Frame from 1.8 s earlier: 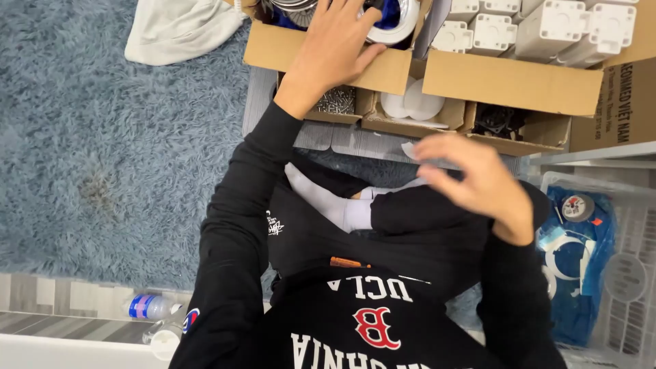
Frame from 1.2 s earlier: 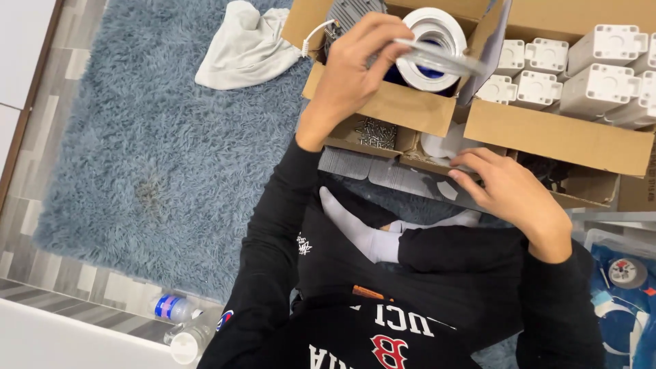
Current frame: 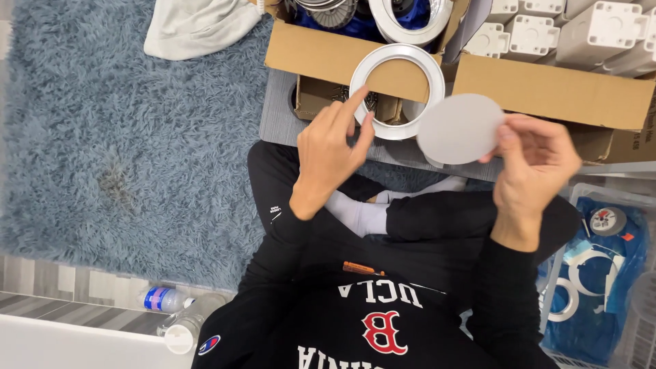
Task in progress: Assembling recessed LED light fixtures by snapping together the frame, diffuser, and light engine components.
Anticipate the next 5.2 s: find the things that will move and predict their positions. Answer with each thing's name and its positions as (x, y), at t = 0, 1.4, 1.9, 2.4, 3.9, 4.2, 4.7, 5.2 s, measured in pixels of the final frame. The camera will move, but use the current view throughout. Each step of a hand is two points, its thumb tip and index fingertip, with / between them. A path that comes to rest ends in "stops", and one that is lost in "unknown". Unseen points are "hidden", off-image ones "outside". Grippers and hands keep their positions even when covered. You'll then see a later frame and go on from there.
frosted diffuser disc: (460, 129) (409, 95) (400, 91) (400, 91) (400, 91) hidden hidden hidden
gray ribbed LED light engine: (318, 3) (318, 3) outside outside (407, 65) (402, 81) (400, 84) (396, 84)
left hand: (367, 113)/(367, 90) (408, 125)/(401, 80) unknown
right hand: (501, 125)/(513, 125) (494, 145)/(479, 145) unknown

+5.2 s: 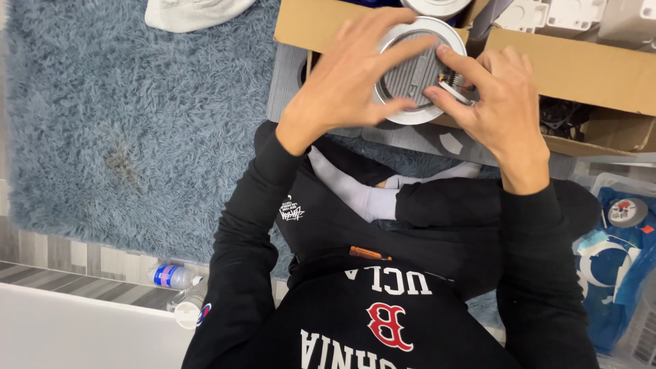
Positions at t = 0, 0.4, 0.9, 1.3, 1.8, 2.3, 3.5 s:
white ring frame: (418, 70) (421, 69) (473, 180) (453, 191) (441, 193) (434, 199) outside
gray ribbed LED light engine: (417, 69) (420, 70) (443, 185) (433, 198) (424, 199) (417, 203) outside
left hand: (419, 106)/(433, 39) (417, 105)/(445, 41) (443, 223)/(465, 144) (435, 237)/(449, 160) (431, 238)/(438, 165) (426, 231)/(428, 164) (382, 180)/(381, 168)
right hand: (428, 90)/(442, 55) (426, 91)/(447, 46) (431, 253)/(510, 150) (425, 250)/(479, 160) (425, 234)/(458, 148) (425, 228)/(453, 147) outside

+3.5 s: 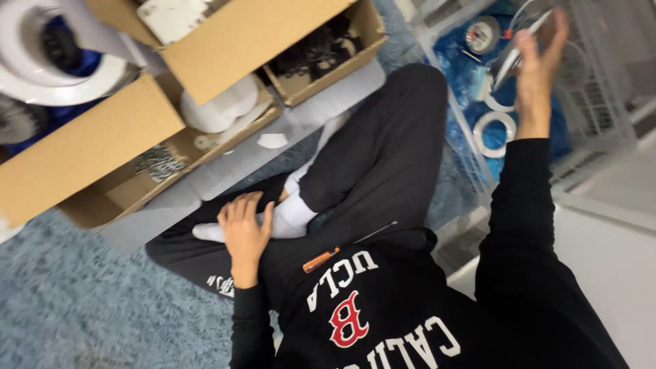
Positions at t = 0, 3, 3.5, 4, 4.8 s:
white ring frame: (526, 49) (419, 110) stops
white ring frame: (51, 43) outside (98, 176) (100, 174) (86, 189)
left hand: (270, 203)/(261, 194) outside (128, 211)/(125, 220) (159, 214)/(152, 218) (261, 235)/(255, 235)
right hand: (522, 32)/(558, 9) (394, 83)/(402, 73) (360, 112)/(360, 110) (213, 167)/(207, 117) (191, 167)/(214, 103)

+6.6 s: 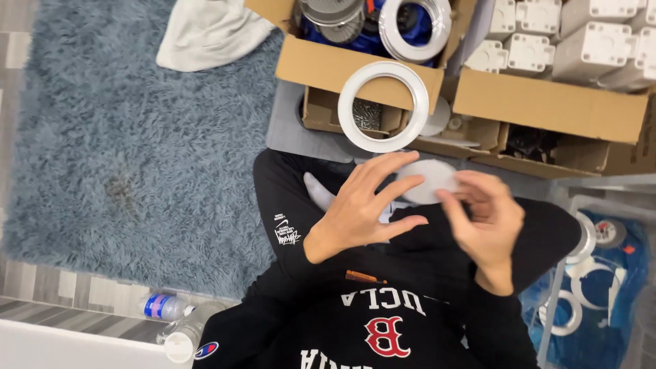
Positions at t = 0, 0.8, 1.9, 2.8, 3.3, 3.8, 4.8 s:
frosted diffuser disc: (427, 181) (451, 152) (437, 185) (394, 105) (392, 107) (374, 126) (374, 126)
gray ribbed LED light engine: (331, 4) (331, 4) (331, 4) (331, 4) (331, 4) outside (389, 192)
left hand: (428, 217)/(421, 177) (456, 180)/(455, 142) (431, 209)/(454, 167) (405, 139)/(394, 90) (403, 140)/(396, 97) (358, 4)/outside (398, 219)/(374, 126)
right hand: (440, 193)/(461, 177) (479, 150)/(469, 140) (451, 185)/(464, 173) (431, 196)/(421, 186) (428, 197)/(419, 188) (426, 203)/(419, 196) (400, 198)/(436, 189)

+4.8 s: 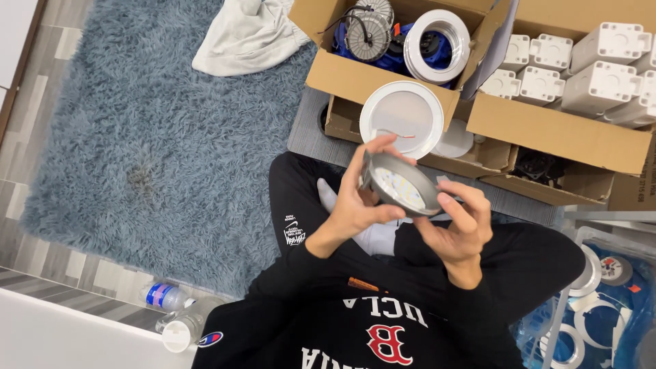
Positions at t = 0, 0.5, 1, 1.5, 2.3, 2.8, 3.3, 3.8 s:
white ring frame: (402, 121) (402, 121) (402, 121) (402, 121) (402, 121) (403, 123) (438, 160) (433, 191)
gray ribbed LED light engine: (403, 183) (422, 175) (416, 128) (408, 115) (404, 121) (407, 124) (414, 157) (413, 187)
left hand: (407, 218)/(390, 132) (384, 208)/(359, 136) (405, 139)/(399, 100) (394, 117)/(394, 94) (391, 126)/(383, 103) (405, 153)/(424, 100) (423, 202)/(431, 131) (417, 243)/(420, 166)
right hand: (409, 202)/(444, 195) (446, 181)/(461, 164) (460, 120)/(457, 107) (425, 126)/(433, 103) (415, 134)/(426, 110) (413, 133)/(425, 108) (441, 211)/(490, 132) (429, 243)/(445, 149)

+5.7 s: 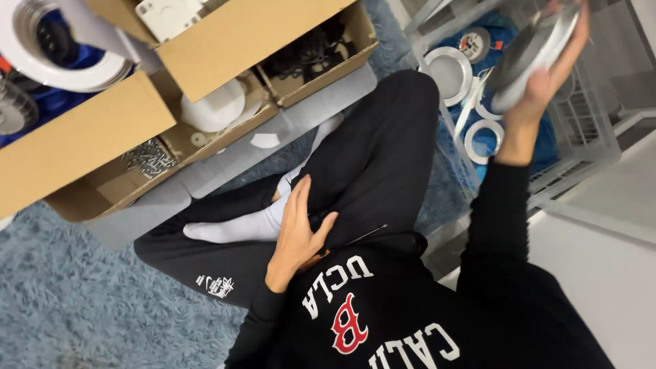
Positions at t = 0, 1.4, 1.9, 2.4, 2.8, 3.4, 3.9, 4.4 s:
white ring frame: (543, 57) (490, 58) stops
small white ring frame: (59, 39) (59, 39) (61, 36) (74, 185) (192, 224) (216, 187) (220, 179) (218, 179)
small frosted diffuser disc: hidden hidden hidden hidden hidden (183, 112) (241, 117) (231, 172)
left hand: (333, 213)/(308, 176) (124, 149)/(109, 125) (44, 30)/(17, 38) (94, 204)/(87, 211) (198, 246)/(209, 249) (229, 209)/(232, 214) (231, 206)/(221, 210) (238, 202)/(214, 212)
right hand: (533, 74)/(576, 7) (445, 54)/(470, 38) (358, 76)/(354, 74) (188, 127)/(201, 105) (171, 131)/(206, 122) (200, 103)/(207, 95) (252, 113)/(258, 105) (239, 166)/(238, 151)

